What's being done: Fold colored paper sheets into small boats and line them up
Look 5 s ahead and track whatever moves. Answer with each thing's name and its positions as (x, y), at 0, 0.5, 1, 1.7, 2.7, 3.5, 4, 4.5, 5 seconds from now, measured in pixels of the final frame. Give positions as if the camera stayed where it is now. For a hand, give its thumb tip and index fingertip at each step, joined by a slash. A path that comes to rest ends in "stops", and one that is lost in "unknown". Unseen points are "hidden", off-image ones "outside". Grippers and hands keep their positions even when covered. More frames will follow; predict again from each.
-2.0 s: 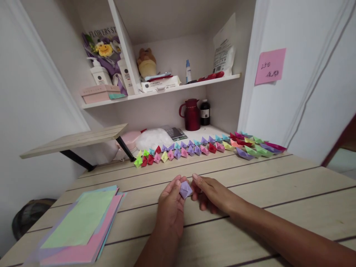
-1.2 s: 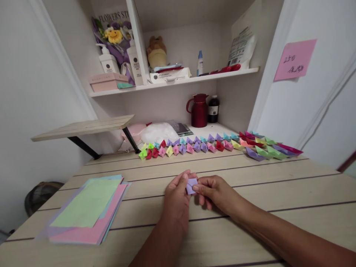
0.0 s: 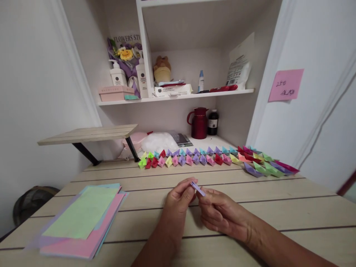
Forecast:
lavender origami paper boat: (198, 189) (190, 189) (196, 198) (196, 198) (195, 200) stops
left hand: (192, 187)/(194, 181) (188, 189)/(187, 190) (194, 196)/(195, 197) (197, 194)/(195, 197) (188, 197)/(192, 199) (189, 197)/(194, 199) (186, 197)/(190, 198) (189, 199)/(193, 201) (189, 199)/(192, 200)
right hand: (199, 193)/(206, 203) (203, 179)/(200, 184) (196, 195)/(199, 199) (196, 193)/(198, 199) (198, 196)/(196, 197) stops

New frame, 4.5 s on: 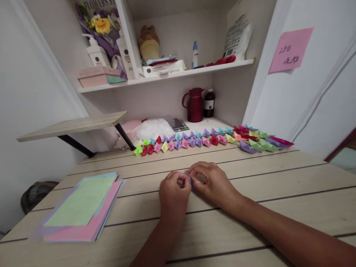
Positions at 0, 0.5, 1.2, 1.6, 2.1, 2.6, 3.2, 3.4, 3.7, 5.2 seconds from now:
left hand: (185, 181)/(188, 182) (184, 181)/(188, 181) (183, 182)/(186, 181) (182, 181)/(185, 181) (180, 179)/(183, 180) (181, 180)/(185, 181) (185, 180)/(189, 182) (184, 180)/(188, 183) (179, 177)/(183, 180) (189, 187)/(191, 174)
right hand: (193, 178)/(191, 180) (194, 177)/(190, 179) (192, 182)/(190, 182) (195, 187)/(190, 181) (190, 186)/(186, 171) (191, 184)/(185, 171) (193, 182)/(188, 177) (194, 181)/(192, 179) stops

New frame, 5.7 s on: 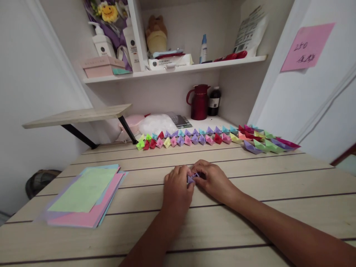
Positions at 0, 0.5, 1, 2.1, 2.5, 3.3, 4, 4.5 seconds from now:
left hand: (190, 182)/(192, 179) (191, 182)/(189, 180) (190, 181)/(191, 179) (193, 183)/(196, 181) (191, 181)/(194, 180) (191, 175)/(190, 174) (193, 182)/(199, 178) (191, 175)/(191, 177)
right hand: (195, 178)/(193, 178) (196, 179)/(191, 178) (202, 181)/(190, 177) (203, 176)/(197, 179) (201, 175)/(196, 175) (199, 173)/(200, 172) (199, 174)/(200, 175) (198, 172)/(202, 180)

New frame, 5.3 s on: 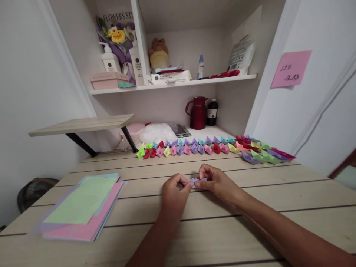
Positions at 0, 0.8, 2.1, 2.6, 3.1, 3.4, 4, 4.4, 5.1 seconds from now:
lavender origami paper boat: (195, 182) (188, 184) (190, 179) (196, 172) (198, 177) (197, 178) (197, 178) (199, 175) (197, 177)
left hand: (191, 184)/(189, 188) (196, 192)/(188, 169) (194, 180)/(195, 184) (190, 185)/(185, 170) (191, 184)/(193, 183) (190, 183)/(191, 186) (189, 183)/(189, 186) (189, 183)/(187, 187) (189, 178)/(177, 163)
right hand: (196, 185)/(203, 180) (198, 183)/(193, 183) (198, 170)/(191, 178) (203, 162)/(199, 168) (201, 165)/(199, 174) (200, 167)/(197, 175) (199, 168)/(197, 176) (194, 178)/(194, 173) (196, 178)/(196, 173)

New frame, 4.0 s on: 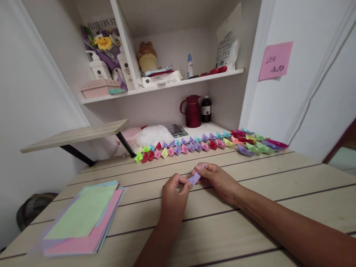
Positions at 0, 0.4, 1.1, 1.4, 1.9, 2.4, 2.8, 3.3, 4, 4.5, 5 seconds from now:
lavender origami paper boat: (195, 177) (197, 175) (194, 177) (193, 178) (192, 178) (190, 180) (189, 178) (189, 177) (198, 183) (203, 186) (209, 191)
left hand: (188, 183)/(188, 186) (188, 183)/(186, 187) (187, 178)/(175, 164) (183, 173)/(187, 173) (185, 176)/(188, 187) (184, 172)/(186, 182) (188, 181)/(188, 184) (183, 182)/(184, 184) (190, 195)/(193, 179) (193, 197)/(199, 190) (207, 200)/(210, 201)
right hand: (195, 167)/(195, 175) (192, 178)/(191, 173) (194, 178)/(193, 173) (194, 178)/(194, 174) (194, 174)/(191, 175) (192, 176)/(191, 173) (192, 173)/(189, 168) (194, 178)/(189, 168) (215, 182)/(206, 176) (211, 180)/(208, 184) (213, 182)/(208, 187)

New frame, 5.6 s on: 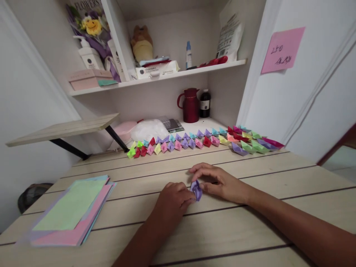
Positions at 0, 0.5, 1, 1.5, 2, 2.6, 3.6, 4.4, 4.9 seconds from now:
lavender origami paper boat: (196, 191) (196, 192) (199, 194) (196, 188) (198, 186) (197, 187) (197, 187) (193, 183) (195, 186)
left hand: (193, 200)/(198, 204) (189, 197)/(195, 198) (193, 194)/(199, 194) (186, 193)/(193, 196) (194, 203)/(198, 192) (186, 197)/(192, 187) (189, 197)/(197, 196) (187, 190)/(191, 184) (192, 191)/(191, 191)
right hand: (201, 186)/(194, 184) (200, 191)/(195, 193) (199, 191)/(196, 192) (196, 184)/(194, 183) (206, 175)/(203, 175) (207, 184)/(203, 178) (209, 189)/(206, 189) (206, 187)/(200, 184) (202, 186)/(203, 187)

